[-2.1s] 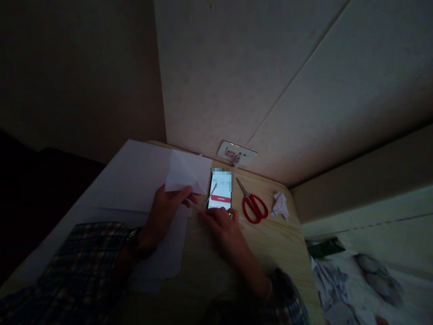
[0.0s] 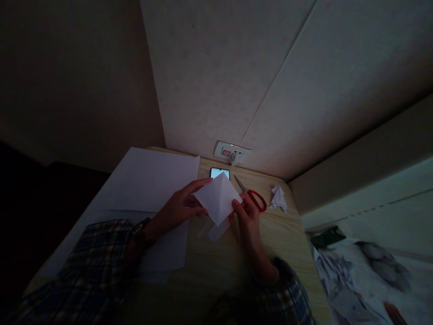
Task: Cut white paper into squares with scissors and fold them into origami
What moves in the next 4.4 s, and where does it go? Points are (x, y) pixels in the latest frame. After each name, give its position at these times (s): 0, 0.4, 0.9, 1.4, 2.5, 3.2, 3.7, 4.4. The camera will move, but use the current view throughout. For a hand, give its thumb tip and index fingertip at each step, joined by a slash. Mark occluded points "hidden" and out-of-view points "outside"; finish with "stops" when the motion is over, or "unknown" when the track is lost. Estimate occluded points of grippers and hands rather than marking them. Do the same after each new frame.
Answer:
white paper square: (218, 198) (218, 197) (210, 216) (215, 232) (203, 267) (187, 282) (193, 281) (202, 287)
left hand: (210, 211)/(212, 181) (204, 204)/(209, 185) (201, 210)/(213, 203) (206, 224)/(205, 222) (193, 261)/(192, 252) (191, 264)/(189, 258) (194, 271)/(195, 256) (199, 287)/(202, 261)
right hand: (233, 200)/(233, 206) (230, 200)/(230, 206) (223, 208)/(223, 191) (228, 221)/(225, 233) (216, 256)/(215, 234) (198, 269)/(204, 237) (209, 261)/(214, 231) (221, 258)/(212, 241)

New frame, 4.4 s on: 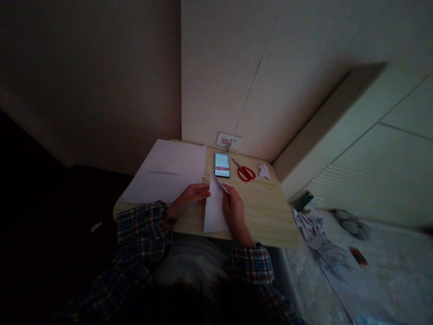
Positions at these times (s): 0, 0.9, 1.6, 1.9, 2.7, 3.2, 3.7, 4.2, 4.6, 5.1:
white paper square: (215, 206) (211, 196) (211, 194) (206, 203) (204, 192) (204, 192) (204, 192) (204, 193) (206, 194) (210, 196)
left hand: (215, 196)/(214, 192) (203, 182)/(204, 181) (211, 194)/(209, 173) (211, 192)/(211, 187) (205, 184)/(200, 185) (206, 184)/(200, 185) (206, 184)/(201, 185) (207, 185)/(205, 182) (206, 183)/(210, 184) (205, 181)/(217, 185)
right hand: (226, 194)/(220, 185) (223, 198)/(213, 191) (220, 197)/(213, 188) (216, 200)/(211, 194) (204, 209)/(203, 191) (204, 210)/(203, 191) (208, 209)/(203, 194) (212, 205)/(203, 195) (214, 201)/(205, 194) (222, 194)/(218, 200)

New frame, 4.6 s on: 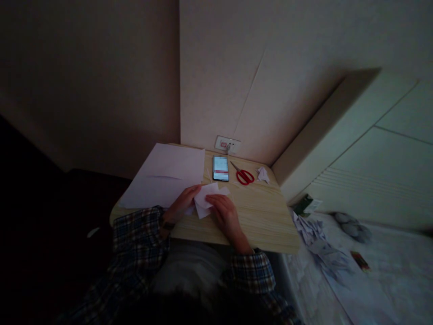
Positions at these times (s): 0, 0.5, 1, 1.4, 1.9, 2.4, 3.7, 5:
white paper square: (205, 199) (208, 201) (212, 204) stops
left hand: (205, 187)/(208, 189) (204, 186)/(216, 190) (211, 201)/(216, 191) (210, 195)/(214, 190) (209, 197)/(214, 192) (209, 196)/(213, 191) (210, 199)/(214, 193) (205, 191)/(205, 186)
right hand: (213, 206)/(203, 199) (220, 199)/(217, 205) (222, 197)/(219, 204) (221, 198)/(220, 198) (223, 196)/(224, 200) (223, 196)/(224, 201) (224, 194)/(223, 198) (225, 193)/(225, 200)

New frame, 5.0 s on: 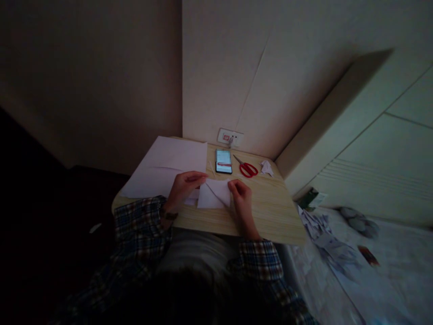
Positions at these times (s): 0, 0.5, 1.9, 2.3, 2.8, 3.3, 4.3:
white paper square: (214, 194) (215, 193) (210, 196) (207, 195) (212, 191) (211, 189) (210, 178)
left hand: (208, 179)/(208, 176) (215, 189)/(214, 174) (212, 185)/(206, 186) (205, 177)/(200, 186) (214, 192)/(211, 184) (211, 186)/(206, 175) (210, 180)/(207, 182)
right hand: (229, 183)/(228, 190) (229, 182)/(227, 189) (224, 190)/(225, 200) (223, 190)/(224, 201) (227, 188)/(226, 197) (223, 190)/(225, 201) (222, 186)/(221, 196)

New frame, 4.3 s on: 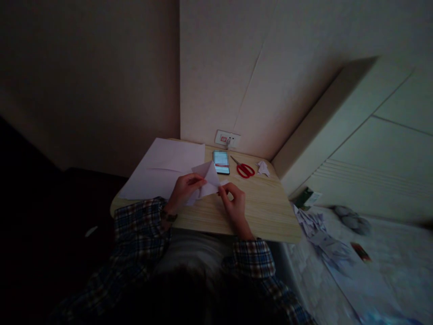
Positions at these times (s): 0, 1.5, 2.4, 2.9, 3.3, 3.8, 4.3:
white paper square: (208, 179) (215, 175) (206, 183) (203, 189) (215, 167) (212, 173) (218, 183)
left hand: (208, 181)/(205, 183) (212, 189)/(208, 187) (209, 183)/(204, 184) (204, 179)/(200, 183) (211, 182)/(211, 179) (214, 186)/(214, 184) (216, 192)/(214, 194)
right hand: (220, 187)/(218, 197) (228, 184)/(225, 194) (217, 191)/(216, 200) (214, 192)/(214, 201) (223, 185)/(218, 184) (209, 193)/(204, 192) (223, 184)/(224, 179)

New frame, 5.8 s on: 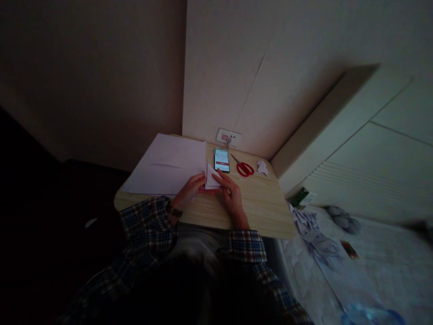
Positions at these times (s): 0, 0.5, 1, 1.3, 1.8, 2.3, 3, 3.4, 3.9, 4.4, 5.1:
white paper square: (212, 178) (212, 178) (214, 177) (214, 177) (216, 182) (216, 181) (218, 182) (219, 181) (220, 184) (221, 183) (212, 199)
left hand: (213, 176)/(214, 178) (212, 178)/(213, 178) (213, 177)/(213, 178) (215, 178)/(214, 178) (217, 185)/(213, 185) (218, 193)/(218, 184) (218, 189)/(218, 186) (218, 192)/(219, 188) (214, 182)/(214, 186) (216, 183)/(215, 183) (213, 182)/(216, 178)
right hand: (222, 187)/(212, 174) (223, 189)/(212, 176) (223, 188)/(213, 175) (223, 188)/(213, 175) (222, 182)/(220, 175) (221, 182)/(219, 180) (221, 182)/(221, 178) (220, 182)/(218, 177) (219, 188)/(221, 178) (219, 186)/(224, 175) (220, 185)/(222, 182)

